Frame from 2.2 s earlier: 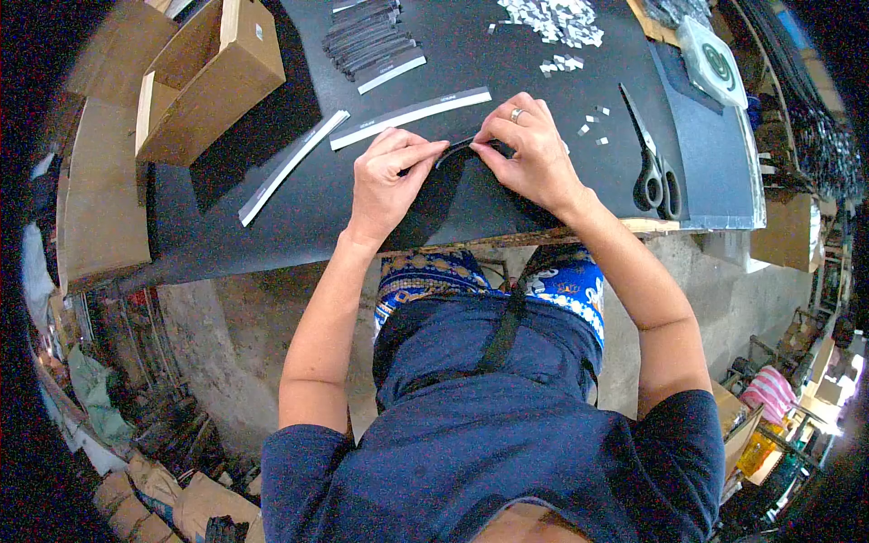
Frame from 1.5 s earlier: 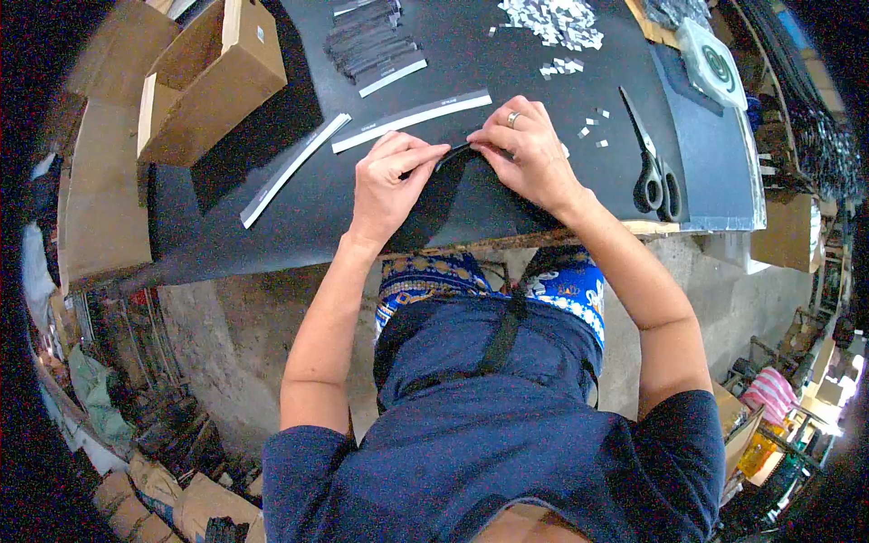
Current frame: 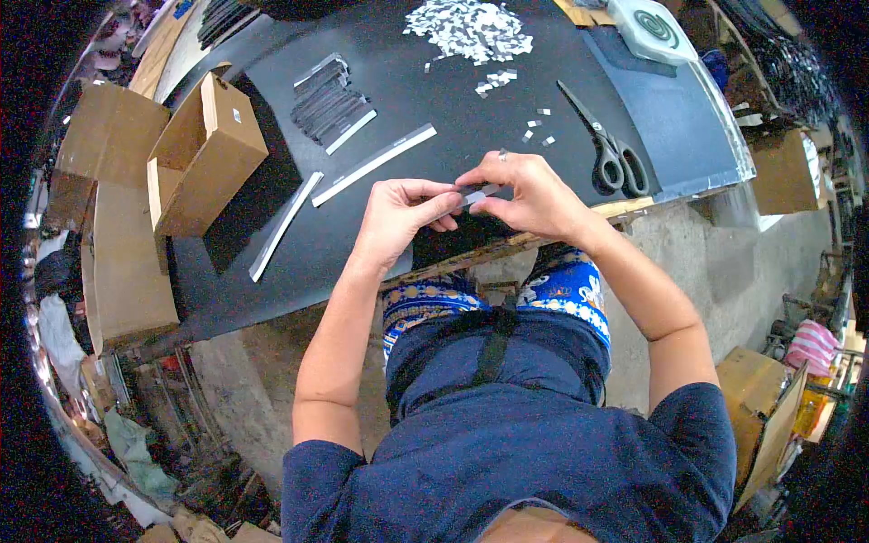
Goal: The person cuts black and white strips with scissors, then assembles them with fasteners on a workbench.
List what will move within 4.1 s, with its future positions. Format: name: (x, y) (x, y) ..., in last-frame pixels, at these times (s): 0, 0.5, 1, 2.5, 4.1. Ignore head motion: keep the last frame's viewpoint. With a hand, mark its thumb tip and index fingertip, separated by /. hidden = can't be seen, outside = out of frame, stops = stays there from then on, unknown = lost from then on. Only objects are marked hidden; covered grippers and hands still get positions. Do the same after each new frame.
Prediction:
black-handled scissors: (604, 141) (604, 141) (604, 141) (542, 183) (534, 170)
short black and white strip bundle: (468, 200) (469, 195) (474, 193) (484, 147) hidden
short black and white strip bundle: (475, 195) (479, 189) (496, 168) (484, 178) (484, 178)
left hand: (456, 198)/(458, 194) (456, 197)/(459, 195) (482, 188)/(481, 191) (491, 127)/(496, 134) unknown
right hand: (479, 205)/(463, 182) (480, 202)/(472, 165) (496, 191)/(490, 158) (530, 209)/(544, 193) (522, 194)/(537, 179)

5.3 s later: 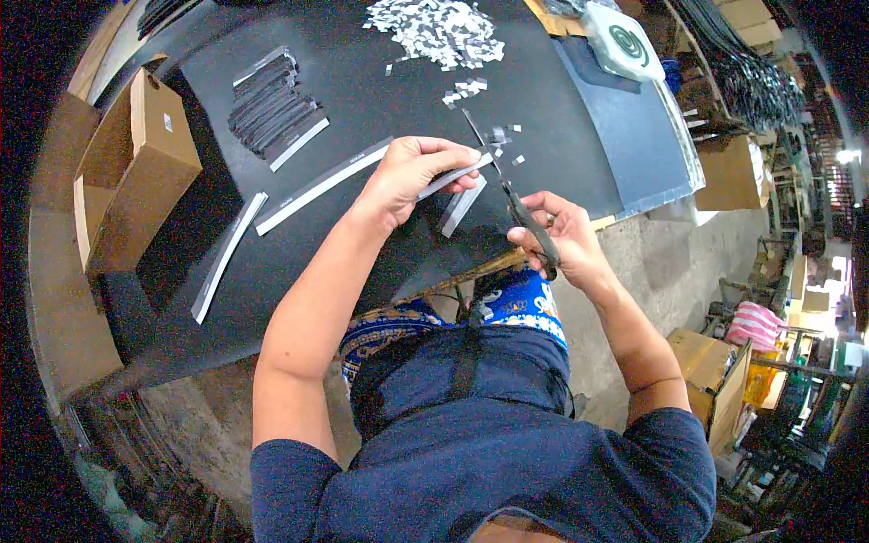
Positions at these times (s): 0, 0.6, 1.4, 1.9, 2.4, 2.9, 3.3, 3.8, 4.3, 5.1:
black-handled scissors: (516, 204) (518, 143) (515, 127) (523, 185) (523, 222) (521, 223) (519, 222) (520, 223) (524, 228) (562, 155)
short black and white strip bundle: (454, 175) (490, 176) (443, 128) (447, 166) (453, 207) (451, 211) (450, 212) (453, 212) (455, 213) (442, 166)
left hand: (473, 152)/(474, 161) (492, 176)/(493, 175) (421, 107)/(448, 102) (463, 134)/(475, 147) (481, 185)/(487, 201) (483, 191)/(484, 208) (486, 192)/(486, 209) (489, 192)/(489, 211) (489, 194)/(487, 212) (452, 137)/(459, 145)
right hand: (509, 234)/(517, 210) (507, 181)/(516, 147) (483, 150)/(510, 132) (508, 224)/(517, 194) (520, 267)/(524, 238) (515, 266)/(522, 236) (510, 267)/(524, 237) (514, 265)/(527, 239) (512, 258)/(525, 243) (554, 167)/(565, 159)

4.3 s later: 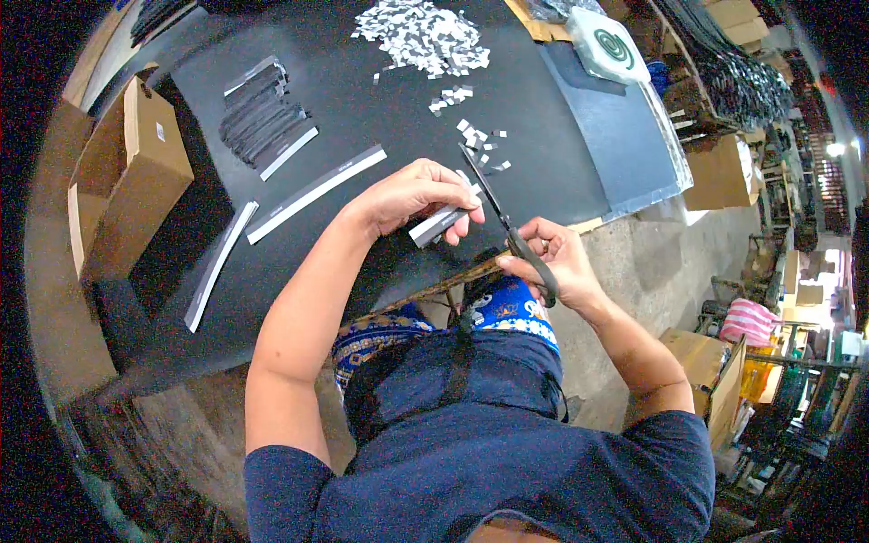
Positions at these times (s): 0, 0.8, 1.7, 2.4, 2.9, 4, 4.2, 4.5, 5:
black-handled scissors: (511, 232) (545, 157) (553, 167) stops
short black and white strip bundle: (443, 219) (428, 172) (376, 212) (377, 252) (354, 263) (290, 157) stops
short black and white strip bundle: (447, 214) (447, 214) (447, 214) (441, 226) (362, 248) (290, 152) stops
single short black and white strip: hidden (441, 185) (506, 242) stops
left hand: (476, 199)/(474, 217) (438, 144)/(445, 152) (362, 212)/(359, 202) (359, 263)/(358, 252) (358, 261)/(352, 252) (286, 165)/(279, 151) (276, 157)/(257, 126) (487, 257)/(513, 213) (316, 202)/(299, 180)
right hand: (500, 262)/(513, 247) (539, 171)/(551, 163) (501, 219)/(495, 208) (452, 226)/(447, 212) (372, 237)/(368, 226) (398, 239)/(390, 218) (399, 239)/(391, 217) (385, 245)/(374, 221) (361, 172)/(353, 153)

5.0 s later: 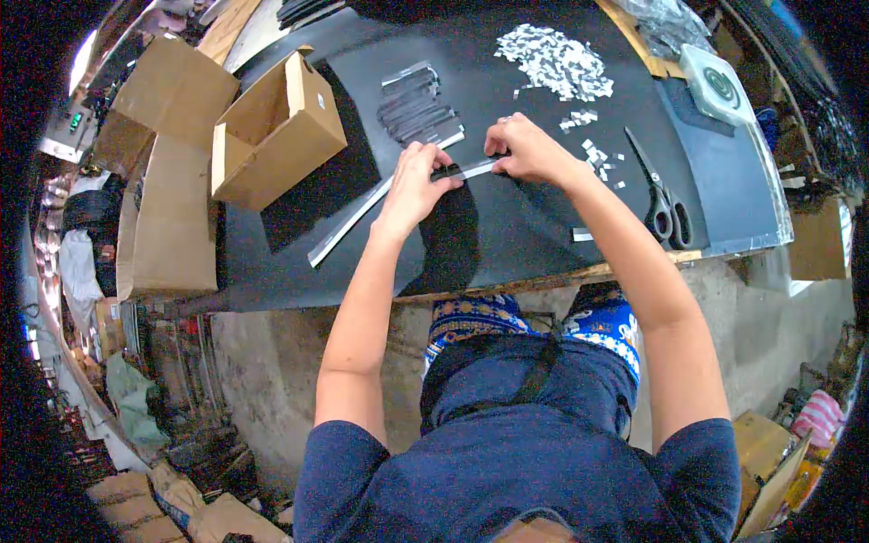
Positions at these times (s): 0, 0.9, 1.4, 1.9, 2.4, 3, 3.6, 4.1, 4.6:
single short black and white strip: (587, 235) (587, 235) (587, 235) (587, 235) (589, 241) (519, 195) (516, 194) stops
long black and white strip bundle: (458, 174) (487, 202) (485, 204) (482, 203) (479, 204) stops
left hand: (454, 185)/(443, 163) (490, 205)/(493, 194) stops
right hand: (496, 168)/(492, 151) (535, 196)/(530, 147) (543, 212)/(536, 145) (601, 221)/(600, 206) (603, 236)/(602, 229) (519, 202)/(517, 195) (519, 201)/(519, 193) (519, 200)/(520, 192) (518, 195)/(511, 175)

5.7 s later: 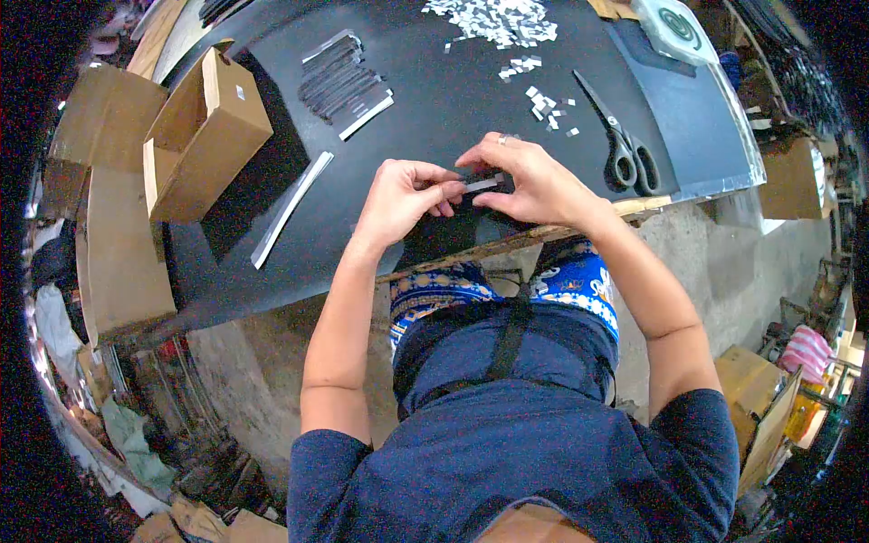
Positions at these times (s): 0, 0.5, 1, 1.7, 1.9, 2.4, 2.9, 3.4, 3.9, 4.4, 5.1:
black-handled scissors: (618, 134) (618, 134) (618, 134) (618, 134) (618, 134) (618, 134) (619, 131) (624, 142) (578, 197) (556, 197) (556, 196)
single short black and white strip: (479, 183) (479, 190) (475, 184) (480, 189) (480, 190) (489, 175) (496, 178) (498, 156) (497, 152) (494, 171) (498, 174)
long black and white strip bundle: (440, 194) (439, 202) (438, 197) (433, 201) (433, 201) (443, 188) (437, 187) (453, 175) (461, 182) (463, 193) (465, 195)
left hand: (456, 188)/(460, 186) (457, 194)/(460, 193) (451, 192)/(455, 190) (460, 198)/(465, 186) (460, 198)/(467, 186) (477, 188)/(480, 177) (478, 186)/(488, 174) (487, 165)/(490, 155) (491, 149)/(494, 155) (498, 159)/(500, 164) (502, 166)/(504, 171)
right hand: (480, 196)/(464, 160) (492, 198)/(478, 177) (489, 198)/(482, 166) (500, 187)/(491, 184) (500, 187)/(491, 185) (504, 182)/(501, 171) (628, 162)/(641, 133) (630, 169)/(643, 147) (579, 230)/(579, 203) (551, 235)/(556, 207) (554, 233)/(557, 204)

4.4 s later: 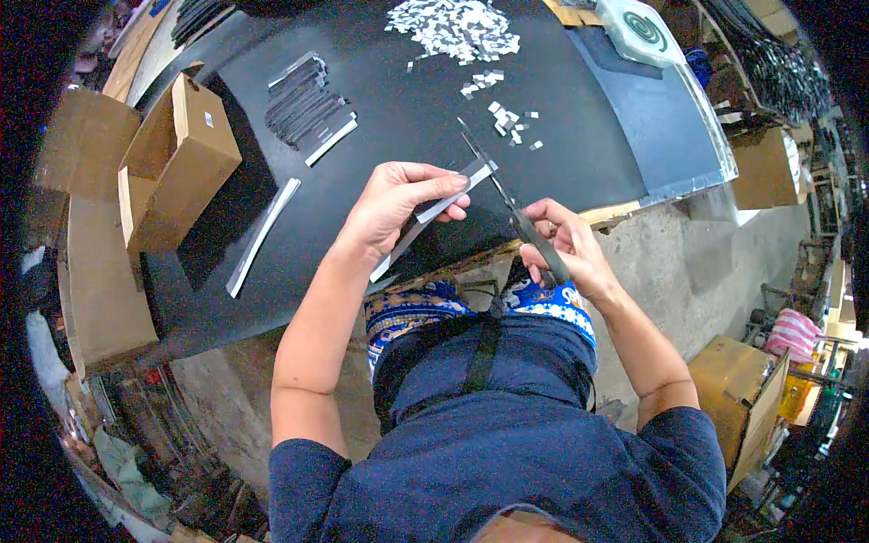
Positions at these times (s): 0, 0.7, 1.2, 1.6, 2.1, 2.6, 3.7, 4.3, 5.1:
black-handled scissors: (519, 214) (519, 213) (518, 212) (520, 210) (504, 145) (496, 129) (534, 265) (506, 264) (506, 264)
long black and white strip bundle: (426, 216) (429, 218) (428, 219) (427, 218) (443, 219) (445, 217) (412, 220) (425, 230) (426, 228)
left hand: (459, 180)/(463, 185) (464, 186)/(467, 191) (464, 185)/(467, 190) (465, 186)/(470, 190) (475, 195)/(477, 191) (446, 215)/(447, 210) (416, 230)/(429, 200) (427, 237)/(443, 206) (429, 234)/(445, 202)
right hand: (516, 253)/(520, 224) (518, 250)/(521, 221) (518, 253)/(520, 219) (523, 250)/(524, 215) (493, 186)/(504, 146) (493, 168)/(498, 135) (553, 310)/(547, 267) (524, 307)/(518, 269) (522, 305)/(519, 269)

